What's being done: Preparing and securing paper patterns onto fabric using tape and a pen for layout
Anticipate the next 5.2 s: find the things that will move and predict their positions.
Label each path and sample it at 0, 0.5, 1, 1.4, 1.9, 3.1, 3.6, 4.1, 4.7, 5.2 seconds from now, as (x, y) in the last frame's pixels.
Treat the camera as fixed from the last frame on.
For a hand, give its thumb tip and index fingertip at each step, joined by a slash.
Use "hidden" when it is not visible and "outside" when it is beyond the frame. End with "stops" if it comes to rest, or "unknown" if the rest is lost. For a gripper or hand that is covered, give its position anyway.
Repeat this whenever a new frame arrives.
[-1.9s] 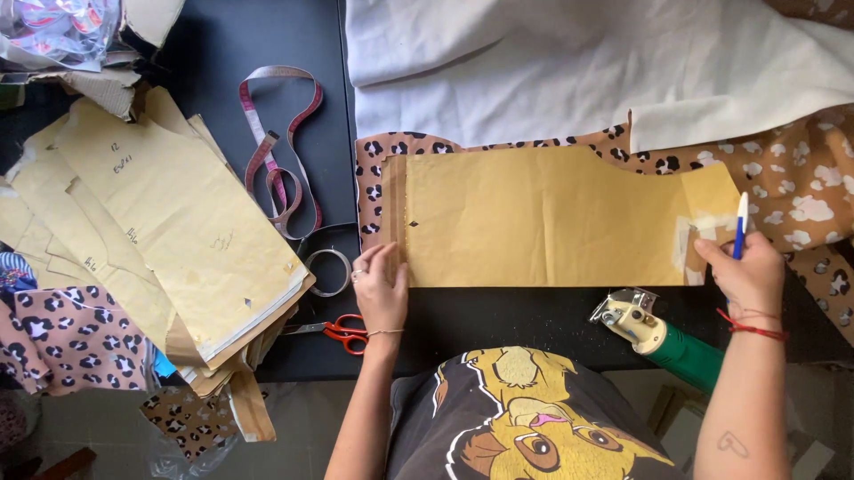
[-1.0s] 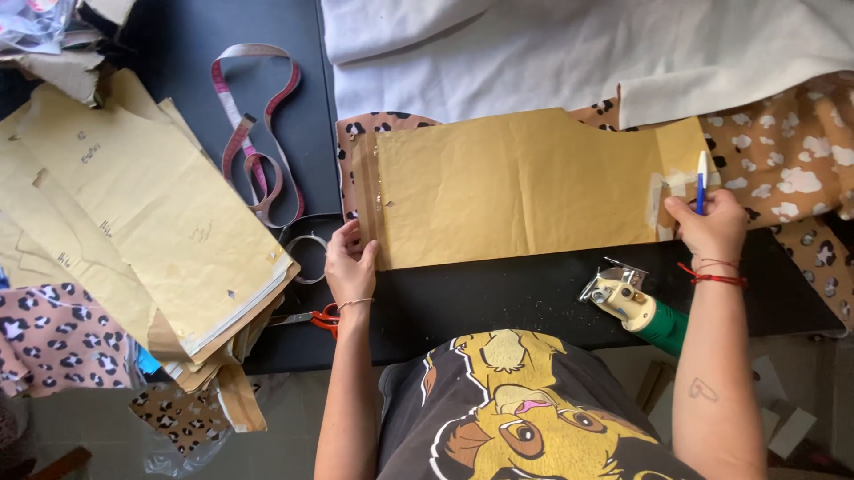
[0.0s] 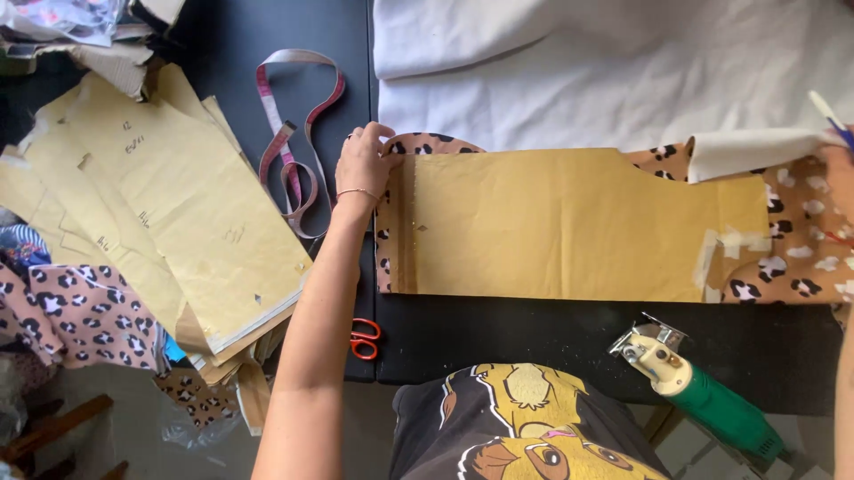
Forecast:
tan paper pattern with taped neckline: (574, 224) (574, 224) (574, 224) (574, 224) (556, 219) (559, 218) (559, 220) (582, 218) (574, 215) (573, 214)
large leopard-print fabric with white backing: (663, 160) (696, 125) (665, 140) (667, 130) (664, 137) stops
left hand: (397, 157)/(387, 140) (387, 119)/(382, 113) (362, 247)/(366, 236) (349, 247)/(352, 238) (389, 255)/(382, 268) (386, 260)/(376, 267) (395, 254)/(383, 260) (411, 256)/(396, 262) (406, 261)/(390, 266) (388, 259)/(365, 247)

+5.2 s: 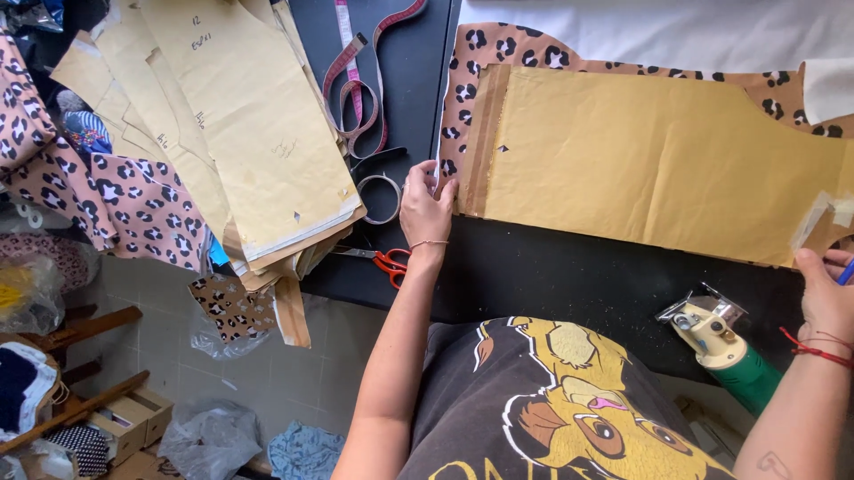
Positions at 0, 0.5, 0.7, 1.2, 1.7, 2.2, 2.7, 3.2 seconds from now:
blue and white pen: (846, 273) (845, 277) (845, 273) outside outside outside outside outside
tan paper pattern with taped neckline: (660, 163) (664, 159) (666, 156) (654, 163) (643, 164) (640, 165) (635, 167) (589, 103)
large leopard-print fabric with white backing: (779, 97) (779, 97) (779, 97) (779, 97) (779, 97) outside outside outside
left hand: (454, 183)/(434, 167) (431, 186)/(428, 156) (470, 185)/(468, 160) (494, 192)/(481, 154) (506, 191)/(493, 155) (743, 248)/(773, 233) outside outside
right hand: (802, 251)/(825, 254) (806, 251)/(827, 252) (807, 249)/(829, 249) (813, 249)/(830, 249) (816, 248)/(832, 251) outside outside outside

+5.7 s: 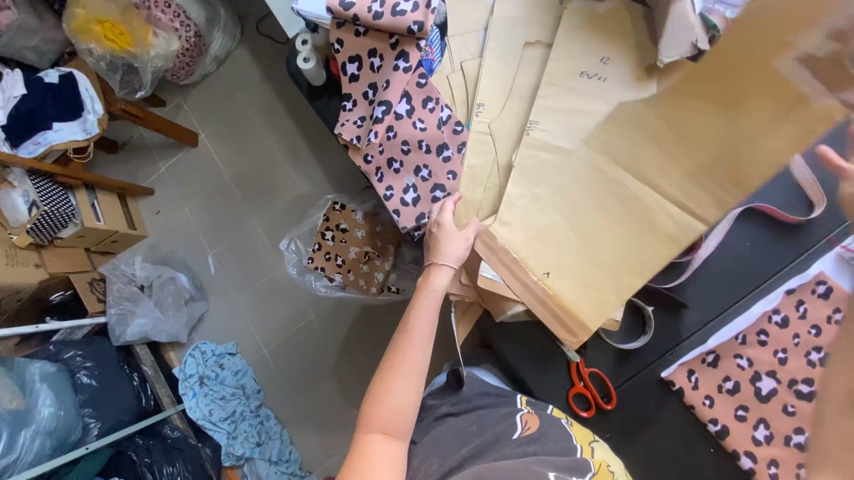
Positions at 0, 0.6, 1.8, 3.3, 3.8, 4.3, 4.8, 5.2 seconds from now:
blue and white pen: hidden (663, 221) (753, 218) (634, 194) (655, 196) (738, 206) (748, 205) (756, 204)
tan paper pattern with taped neckline: (667, 180) (668, 76) (693, 35) (635, 103) (638, 96) hidden hidden hidden
stack of paper patterns: (547, 120) (621, 163) (610, 174) (592, 170) (602, 174) (678, 176) (682, 184) (687, 202)
narrow brown paper strip with tape: (463, 324) (463, 324) (463, 324) (463, 324) (463, 324) (463, 324) (463, 324) (469, 305)
tan paper pattern with diamond notch and tape stain: hidden hidden hidden hidden hidden (632, 164) (640, 175) (651, 191)
left hand: (471, 221)/(460, 194) (563, 239)/(598, 170) (513, 239)/(494, 183) (496, 244)/(466, 211) (534, 254)/(536, 194) (692, 263)/(694, 214) (680, 308)/(700, 239) (462, 306)/(452, 318)
right hand: (835, 171)/(834, 138) (646, 229)/(637, 213) (722, 246)/(727, 230) (633, 232)/(629, 205) (646, 232)/(646, 210) (709, 220)/(706, 212) (748, 247)/(763, 278) (753, 251)/(771, 264)

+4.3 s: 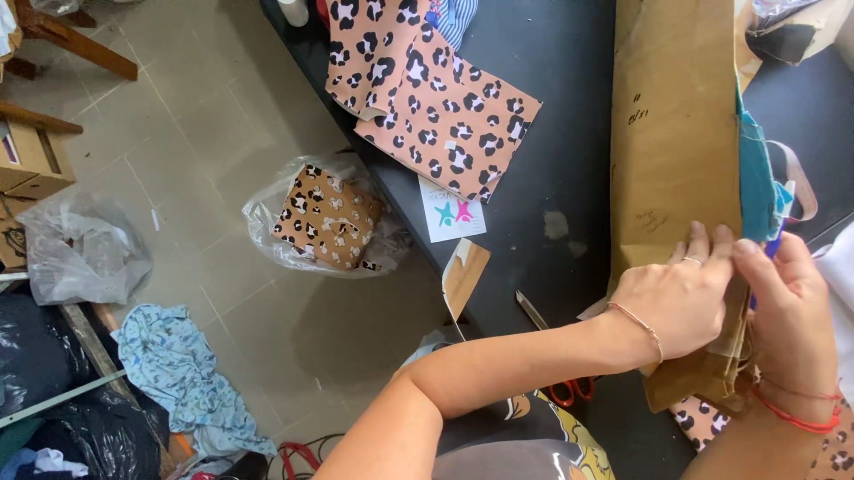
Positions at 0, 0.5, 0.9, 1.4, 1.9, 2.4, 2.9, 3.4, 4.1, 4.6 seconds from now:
blue and white pen: (777, 233) (782, 231) (787, 230) (792, 228) (784, 229) (772, 229) (755, 232) (786, 342) (816, 444) outside
stack of paper patterns: (701, 187) (701, 195) (689, 208) (696, 203) (702, 220) (686, 229) (672, 227) (703, 271) (598, 227) (598, 227)
narrow brown paper strip with tape: (463, 277) (463, 277) (466, 302) (524, 90) (541, 103) (541, 103) (541, 103) hidden hidden hidden
tan paper pattern with white-taped brown hem: hidden hidden hidden hidden hidden hidden hidden (657, 233) (835, 345) outside
tan paper pattern with diamond notch and tape stain: (667, 173) (670, 185) (661, 196) (661, 193) (674, 200) (661, 204) (620, 161) (655, 283) (699, 432) (690, 404)
left hand: (721, 287)/(725, 234) (708, 334)/(732, 262) (462, 304)/(450, 316) (524, 102)/(493, 86) (739, 215)/(651, 147) (731, 207)/(640, 143) (636, 200)/(635, 137) (680, 231)/(647, 55) (655, 379)/(645, 367) (634, 367)/(616, 347)
right hand: (744, 244)/(740, 234) (765, 269)/(780, 303) (755, 267)/(773, 283) (758, 264)/(761, 247) (727, 253)/(741, 244) (719, 250)/(730, 236) (697, 250)/(722, 246) (650, 284)/(633, 257) (776, 424)/(783, 435) (809, 444)/(833, 438)

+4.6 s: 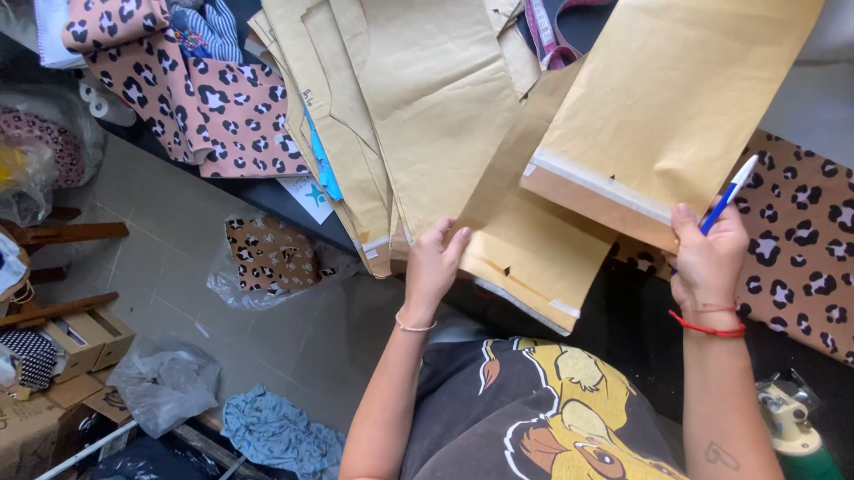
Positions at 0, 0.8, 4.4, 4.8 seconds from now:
blue and white pen: (729, 196) (580, 183) hidden hidden
narrow brown paper strip with tape: (221, 72) (221, 72) (221, 72) outside
tan paper pattern with white-taped brown hem: (674, 87) (509, 122) stops
tan paper pattern with diamond notch and tape stain: (540, 233) (372, 107) hidden (680, 204)
left hand: (467, 230)/(460, 222) (273, 194)/(275, 184) (287, 15)/(272, 23) (248, 18)/(251, 6)
right hand: (678, 205)/(696, 185) (560, 194)/(529, 192) unknown

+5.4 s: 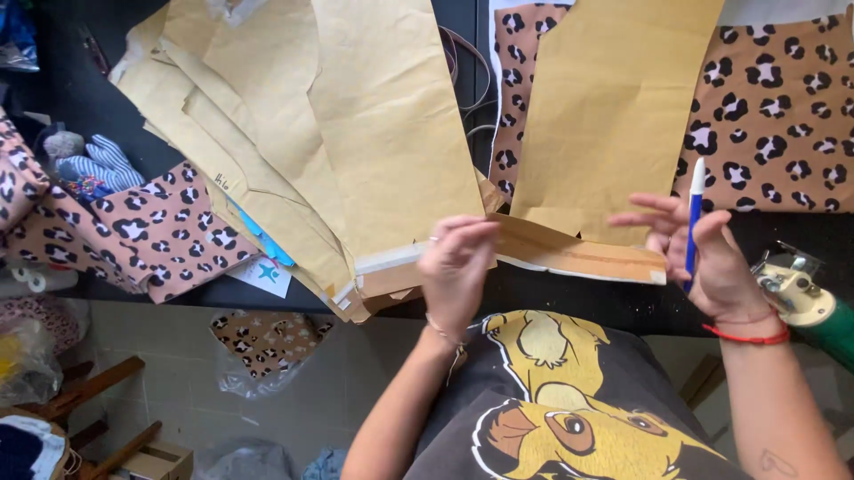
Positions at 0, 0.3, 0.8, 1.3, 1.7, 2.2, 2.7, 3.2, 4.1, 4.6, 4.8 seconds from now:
blue and white pen: (694, 221) (705, 261) (681, 248) (697, 245) (714, 254) (666, 256) (691, 239) (706, 238) (695, 237) (690, 234) (688, 233)
narrow brown paper strip with tape: (574, 253) (606, 283) (594, 267) (606, 268) (610, 271) (578, 263) (609, 264) (612, 264) (606, 272) stops
left hand: (489, 238)/(489, 230) (539, 263)/(539, 255) (529, 256)/(528, 248) (544, 262)/(540, 248) (574, 269)/(598, 246) (583, 255)/(574, 225) (569, 254)/(542, 231) (570, 251)/(535, 240) (581, 296)/(609, 271) (577, 286)/(604, 268) (577, 286)/(607, 267)
right hand: (715, 208)/(637, 207) (657, 279)/(654, 267) (645, 269)/(659, 260) (657, 268)/(673, 259) (688, 271)/(676, 254) (626, 288)/(629, 265) (655, 267)/(675, 253) (660, 266)/(691, 250) (662, 261)/(676, 255) stops

